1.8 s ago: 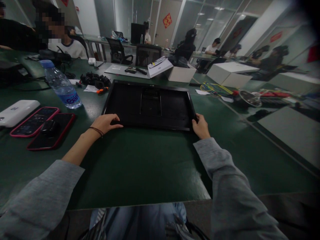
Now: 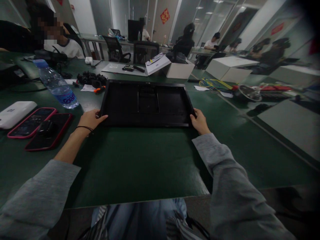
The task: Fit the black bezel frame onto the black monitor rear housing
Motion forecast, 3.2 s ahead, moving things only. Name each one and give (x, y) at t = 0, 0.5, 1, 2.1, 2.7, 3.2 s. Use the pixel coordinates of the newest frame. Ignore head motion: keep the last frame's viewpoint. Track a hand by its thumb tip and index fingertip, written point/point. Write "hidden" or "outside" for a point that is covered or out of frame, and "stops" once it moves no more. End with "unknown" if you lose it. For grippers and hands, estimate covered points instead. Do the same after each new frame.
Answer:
left hand: (106, 116)/(101, 113) (101, 112)/(97, 111) (103, 109)/(93, 98) (108, 111)/(98, 101) stops

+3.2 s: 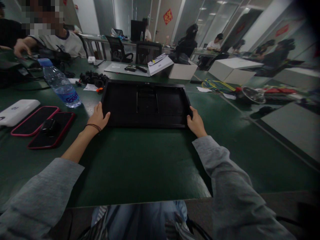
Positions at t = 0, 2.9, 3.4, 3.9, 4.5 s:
black rectangular bezel frame: (146, 104) hidden (203, 73) (152, 84) (148, 108)
black monitor rear housing: (146, 105) hidden (224, 105) stops
left hand: (109, 113)/(101, 102) (103, 110)/(102, 107) (103, 110)/(102, 107) (99, 103)/(92, 99) (106, 113)/(104, 109)

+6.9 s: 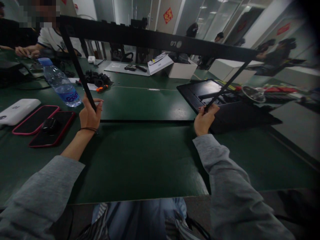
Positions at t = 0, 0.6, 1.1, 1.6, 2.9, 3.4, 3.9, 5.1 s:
black rectangular bezel frame: (156, 82) (156, 83) (150, 91) (147, 109) (150, 102) (153, 85) (160, 78) (148, 104)
black monitor rear housing: (223, 103) (223, 103) (223, 103) (223, 103) hidden (222, 101) (180, 98) (148, 106)
left hand: (102, 103)/(93, 92) (103, 104)/(91, 92) (103, 106)/(97, 93) (106, 114)/(104, 111) (119, 118)/(113, 116) (115, 111)/(110, 110) (114, 109)/(108, 107) (118, 122)/(111, 122)
right hand: (203, 108)/(208, 103) (201, 110)/(206, 103) (197, 111)/(200, 104) (191, 116)/(191, 112) unknown

